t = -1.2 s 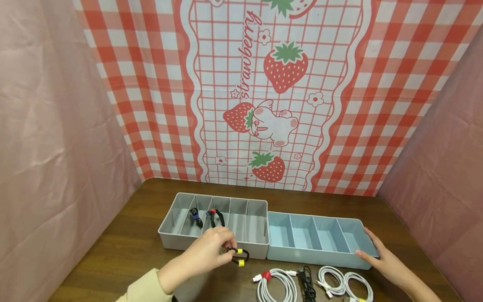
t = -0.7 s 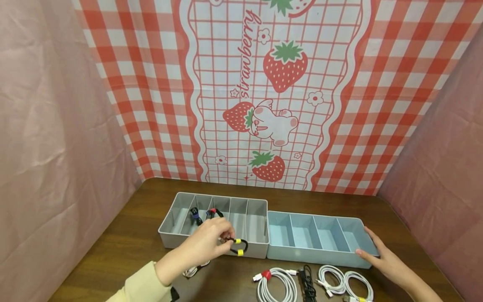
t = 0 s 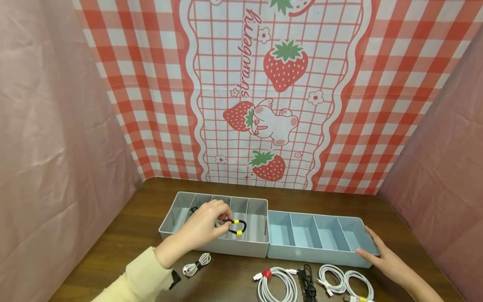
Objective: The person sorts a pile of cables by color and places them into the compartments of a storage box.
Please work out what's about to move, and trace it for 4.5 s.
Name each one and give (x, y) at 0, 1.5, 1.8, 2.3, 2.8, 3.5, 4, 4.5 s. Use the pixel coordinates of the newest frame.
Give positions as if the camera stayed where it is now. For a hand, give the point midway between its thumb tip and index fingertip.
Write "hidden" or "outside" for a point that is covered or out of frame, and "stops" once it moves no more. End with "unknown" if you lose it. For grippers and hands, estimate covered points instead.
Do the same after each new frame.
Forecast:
black cable with yellow ties: (236, 226) (235, 208) (235, 208) (236, 210) (237, 212) (236, 216) stops
left hand: (235, 221) (236, 203) (237, 203) (239, 204) (241, 205) stops

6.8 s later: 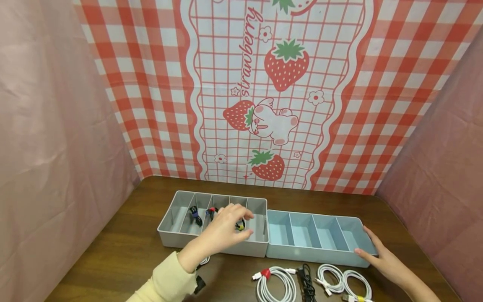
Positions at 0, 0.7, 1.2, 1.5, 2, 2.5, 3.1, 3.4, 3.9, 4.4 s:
left hand: (258, 224) (272, 233) (283, 242) (288, 247) (297, 258) (302, 265) (305, 270) (307, 272) stops

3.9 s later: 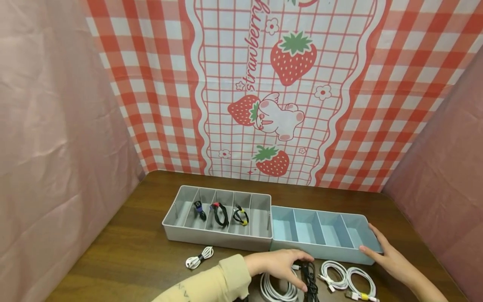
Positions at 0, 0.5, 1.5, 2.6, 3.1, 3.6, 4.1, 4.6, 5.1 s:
bundled all-black USB cable: (310, 282) (310, 282) (307, 284) (302, 285) (302, 284) (302, 283) (298, 280) (295, 275) (291, 272)
left hand: (313, 271) (310, 273) (312, 281) (306, 283) (307, 276) (306, 274) (304, 265) (302, 260) (299, 257)

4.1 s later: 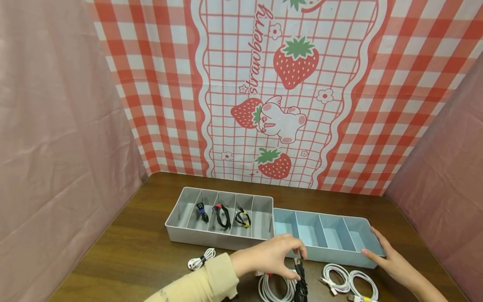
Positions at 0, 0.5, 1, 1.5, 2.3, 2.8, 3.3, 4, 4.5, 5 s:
bundled all-black USB cable: (300, 281) (297, 276) (293, 273) (290, 263) (285, 242) (280, 223) (274, 214) (265, 207) (262, 207) (261, 212)
left hand: (306, 267) (304, 262) (301, 259) (299, 249) (292, 228) (285, 211) (278, 202) (269, 196) (266, 196) (266, 200)

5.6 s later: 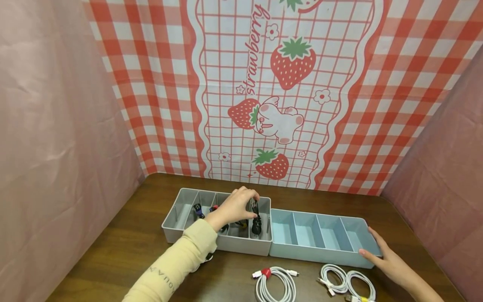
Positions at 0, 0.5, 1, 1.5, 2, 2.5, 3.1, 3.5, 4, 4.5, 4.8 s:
left hand: (263, 207) (261, 205) (258, 205) (255, 203) (249, 200) (240, 198) (227, 196) (219, 197) (207, 200) (192, 205) (187, 207)

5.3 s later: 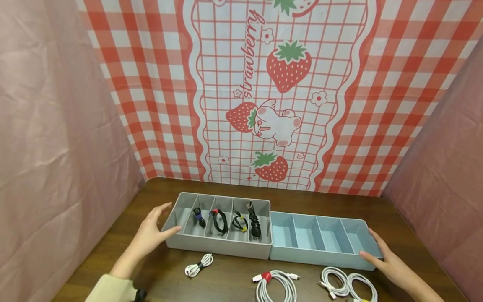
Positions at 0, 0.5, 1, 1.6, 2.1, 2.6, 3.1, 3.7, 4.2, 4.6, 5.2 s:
right hand: (369, 237) (369, 237) (369, 237) (369, 236) (365, 236) (355, 236) (344, 230) (327, 222) (310, 224) (293, 228) (271, 233)

